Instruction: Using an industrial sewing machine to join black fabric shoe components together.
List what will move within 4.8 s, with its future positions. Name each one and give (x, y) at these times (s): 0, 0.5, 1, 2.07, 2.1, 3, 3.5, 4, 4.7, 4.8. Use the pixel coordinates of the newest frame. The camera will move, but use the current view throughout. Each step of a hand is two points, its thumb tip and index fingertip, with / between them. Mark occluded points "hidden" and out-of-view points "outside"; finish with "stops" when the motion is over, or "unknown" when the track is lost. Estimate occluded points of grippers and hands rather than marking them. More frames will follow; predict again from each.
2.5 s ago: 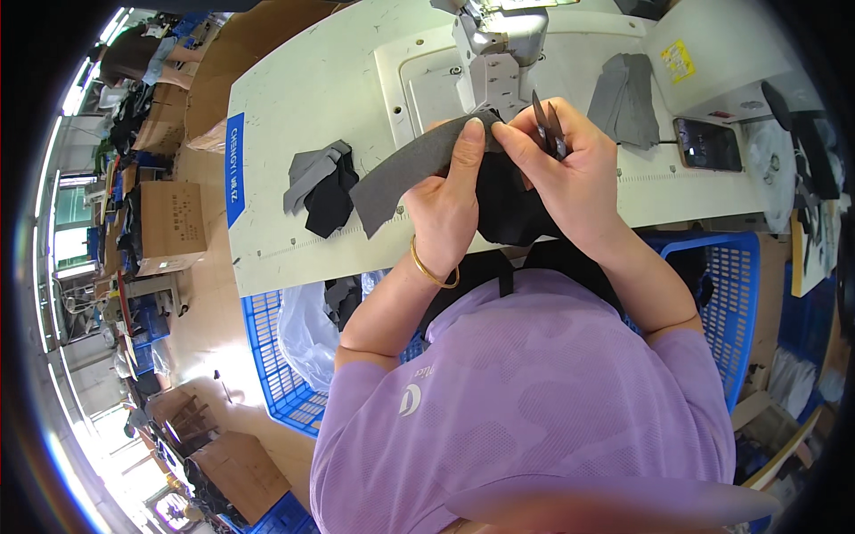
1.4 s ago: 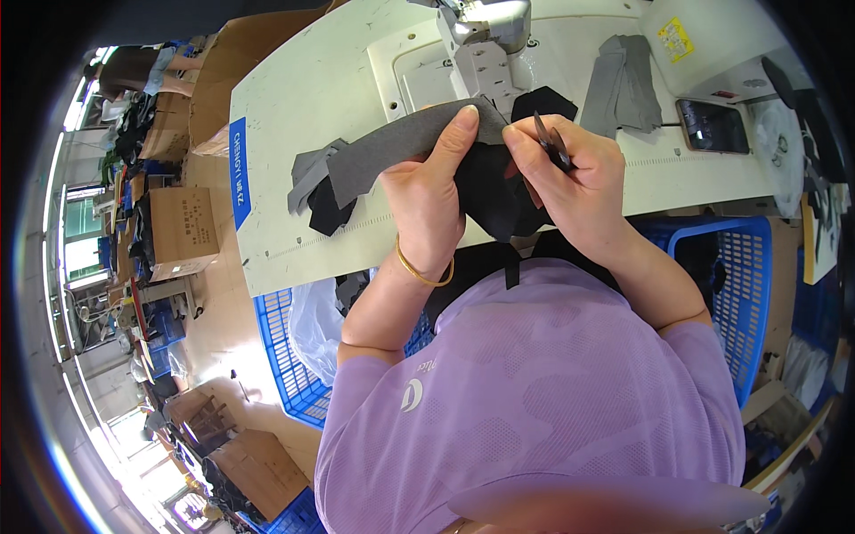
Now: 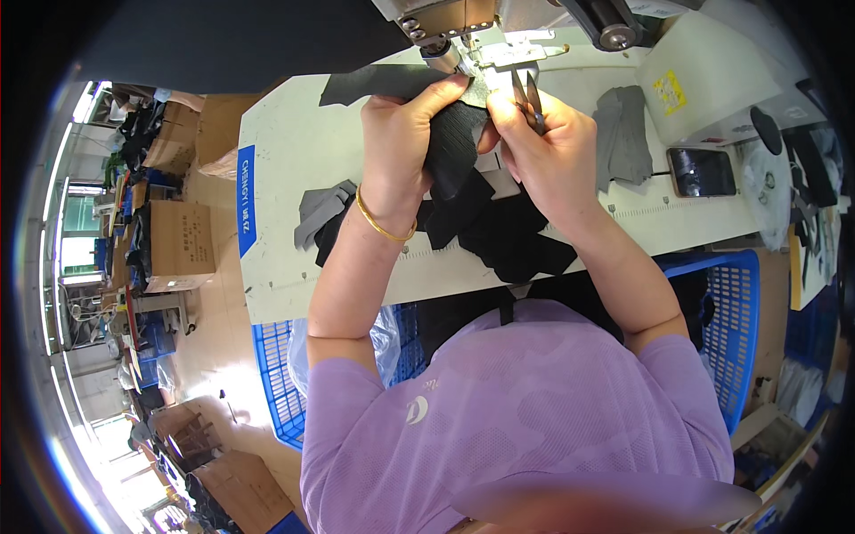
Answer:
metal thread snips: (530, 103) (523, 99) (531, 96) (518, 111) (518, 111) (484, 171) (469, 198) (515, 202) (504, 250) (507, 247)
grey fabric strip: (398, 83) (404, 72) (400, 74) (399, 54) (398, 54) (346, 102) (376, 222) (324, 225) stops
black fabric shoe piece: (454, 144) (441, 151) (434, 154) (428, 115) (427, 115) (408, 148) (434, 248) (358, 242) stops
black fabric shoe piece: (452, 208) (452, 208) (452, 208) (452, 208) (452, 208) (452, 208) (452, 208) (452, 208) (435, 212) (405, 203)
left hand: (458, 77)/(460, 75) (456, 92)/(461, 98) (460, 93)/(464, 88) (438, 66)/(446, 55) (439, 66)/(446, 55) (402, 94)/(404, 89) (421, 204)/(415, 194) (292, 220)/(265, 222) (378, 188)/(397, 180) (354, 186)/(382, 170)
right hand: (495, 103)/(492, 135) (493, 106)/(490, 139) (495, 101)/(496, 139) (485, 123)/(471, 138) (485, 124)/(470, 139) (504, 179)/(504, 187) (466, 212)/(490, 205) (492, 208)/(515, 200) (509, 240)/(496, 231) (509, 237)/(495, 224)

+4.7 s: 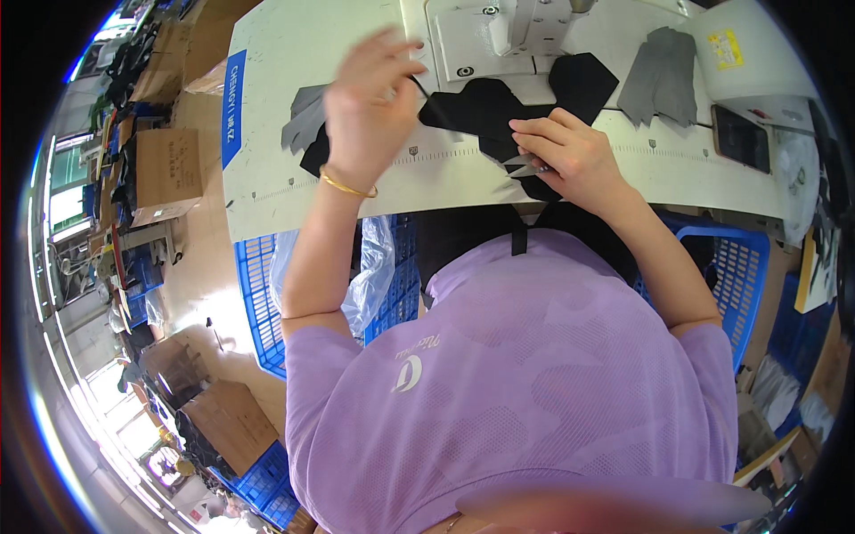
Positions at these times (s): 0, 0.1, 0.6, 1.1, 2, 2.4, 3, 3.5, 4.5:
metal thread snips: (532, 166) (538, 161) (572, 112) (647, 40) (628, 95) (619, 89) (618, 95) (627, 112) (630, 117)
black fabric shoe piece: (461, 107) (427, 91) (521, 115) (513, 122) (555, 147) (552, 144) (546, 148) (550, 137) (547, 138)
grey fabric strip: hidden hidden (662, 75) (636, 71) (591, 87) (484, 69) (484, 70) (481, 61) (486, 54)
left hand: (393, 74)/(419, 66) (365, 67)/(403, 49) (514, 79)/(513, 78) (506, 79)/(508, 81) (544, 80)/(554, 63) (556, 91)/(553, 60) (551, 68)/(549, 63) (537, 52)/(538, 50) (537, 56)/(531, 51)
right hand: (538, 155)/(526, 141) (540, 151)/(528, 132) (542, 123)/(537, 124) (643, 41)/(639, 19) (587, 72)/(597, 75) (570, 70)/(587, 78) (573, 71)/(586, 79) (576, 83)/(578, 80) (584, 89)/(570, 99)

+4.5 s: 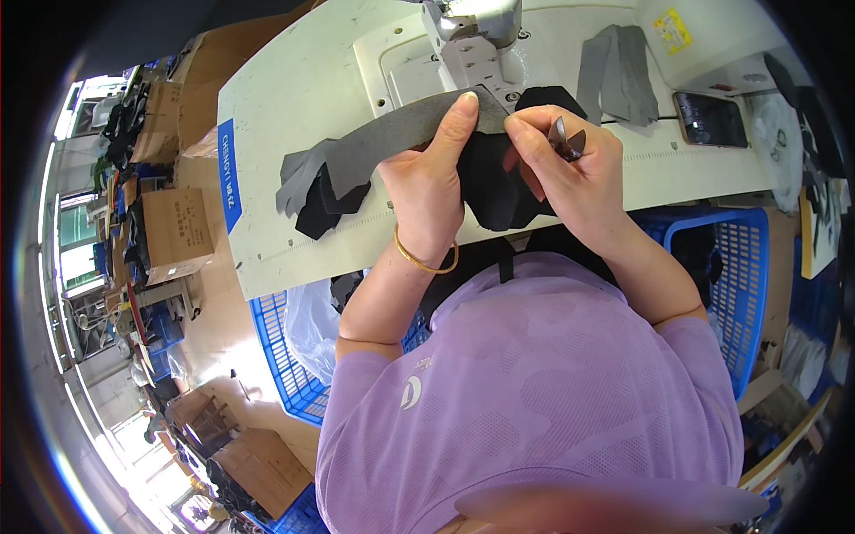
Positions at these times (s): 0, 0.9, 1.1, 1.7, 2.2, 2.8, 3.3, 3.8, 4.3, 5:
metal thread snips: (566, 140) (557, 129) (542, 95) (529, 31) (510, 28) (512, 34) (513, 48) (506, 54) (511, 75) (440, 115)
black fabric shoe piece: (492, 180) (486, 171) (459, 143) (429, 83) (411, 78) (398, 75) (403, 55) (405, 55) (407, 57) (407, 171)
grey fabric strip: (405, 128) (395, 108) (376, 76) (357, 23) (349, 12) (351, 2) outside outside (343, 2) (348, 144)
left hand: (467, 104)/(464, 98) (455, 84)/(462, 91) (441, 58)/(442, 58) (428, 12)/(430, 16) (419, 8)/(424, 8) (422, 14)/(425, 11) (410, 1)/outside outside outside/(407, 5) (388, 126)/(376, 120)
right hand: (514, 126)/(507, 137) (503, 111)/(501, 117) (487, 81)/(486, 98) (476, 30)/(476, 68) (466, 36)/(466, 72) (460, 38)/(456, 69) (467, 53)/(448, 67) (460, 62)/(452, 81) (479, 72)/(463, 99) (435, 133)/(465, 121)

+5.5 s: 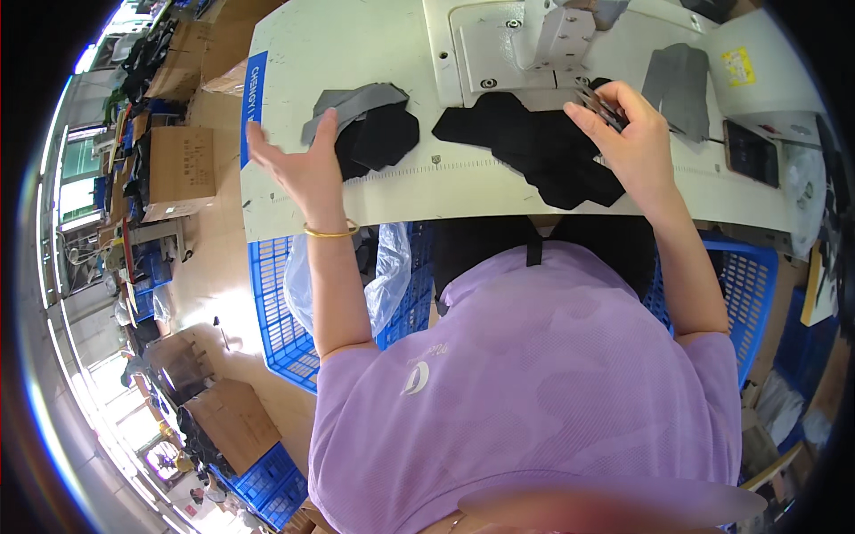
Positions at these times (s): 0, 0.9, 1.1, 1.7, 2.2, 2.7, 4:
metal thread snips: (604, 108) (579, 126) (604, 128) (662, 54) (753, 74) (641, 90) (644, 122)
black fabric shoe piece: (481, 123) (515, 170) (539, 144) (535, 138) (539, 117) (559, 144) (560, 144)
grey fabric strip: hidden hidden hidden (649, 82) (656, 65) (496, 69) (484, 68)
left hand: (326, 112)/(288, 114) (511, 132)/(551, 137) (524, 94)/(540, 80) (540, 92)/(543, 88) (550, 71)/(548, 71) (542, 98)/(555, 83) (553, 63)/(548, 62)
right hand: (575, 101)/(600, 109) (544, 141)/(545, 150) (571, 133)/(573, 139) (667, 52)/(663, 39) (695, 77)/(690, 62) (583, 80)/(592, 94) (597, 99)/(588, 100)

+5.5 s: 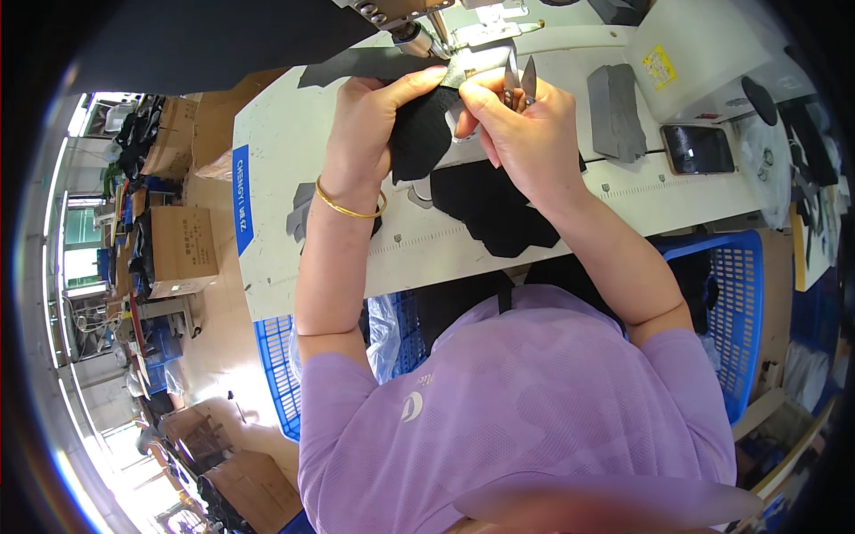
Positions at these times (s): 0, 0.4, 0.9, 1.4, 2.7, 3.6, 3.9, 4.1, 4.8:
metal thread snips: (520, 84) (526, 84) (518, 83) (523, 100) (493, 167) (565, 168) (549, 173) (523, 191) (551, 163)
black fabric shoe piece: (421, 135) (406, 140) (405, 126) (406, 105) (408, 204) (366, 233) (354, 242) stops
grey fabric strip: (374, 63) (365, 66) (363, 54) (366, 44) (343, 164) (320, 234) stops
black fabric shoe piece: (470, 191) (470, 191) (470, 191) (470, 191) (470, 191) (470, 191) (495, 181) (481, 184) (483, 199)
left hand: (430, 74)/(435, 69) (430, 72)/(435, 66) (424, 65)/(428, 57) (419, 53)/(423, 41) (393, 145)/(385, 136) (377, 198)/(359, 181) (495, 191)/(488, 161) (473, 176)/(470, 157) (416, 145)/(477, 156)
right hand: (471, 92)/(464, 112) (476, 88)/(462, 107) (465, 86)/(447, 100) (473, 105)/(455, 116) (473, 179)/(489, 160) (537, 168)/(552, 178) (533, 169)/(535, 176) (524, 192)/(527, 183) (505, 187)/(498, 177)

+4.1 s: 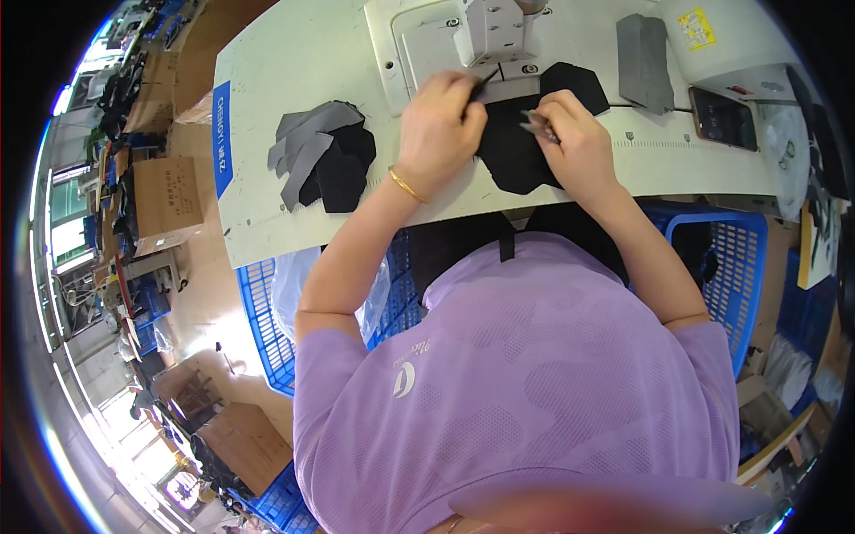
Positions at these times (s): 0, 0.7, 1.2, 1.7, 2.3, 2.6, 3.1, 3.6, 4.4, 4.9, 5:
metal thread snips: (540, 127) (588, 92) (627, 28) (697, 50) (573, 74) (572, 73) (580, 90) (574, 91) (552, 8) outside outside
black fabric shoe piece: (494, 113) (507, 121) (494, 171) (494, 136) (510, 148) (510, 150) (509, 147) (511, 145) (471, 64) (456, 35) (453, 35)
grey fabric strip: hidden (645, 59) (630, 68) (577, 67) (431, 44) (428, 94) (422, 84) (423, 76) outside outside outside
left hand: (485, 104)/(482, 84) (426, 56)/(496, 77) (507, 142)/(508, 134) (485, 79)/(486, 74) (500, 89)/(496, 72) (500, 81)/(497, 70) (485, 65)/(488, 67) (487, 61)/(495, 75) outside outside outside
right hand: (540, 128)/(545, 119) (533, 111)/(525, 99) (635, 35)/(628, 19) (645, 72)/(630, 54) (519, 79)/(532, 84) (518, 79)/(532, 84) (533, 86)/(525, 95) (534, 87)/(528, 103) (515, 12)/(507, 41) outside/(513, 39) outside/(513, 39)

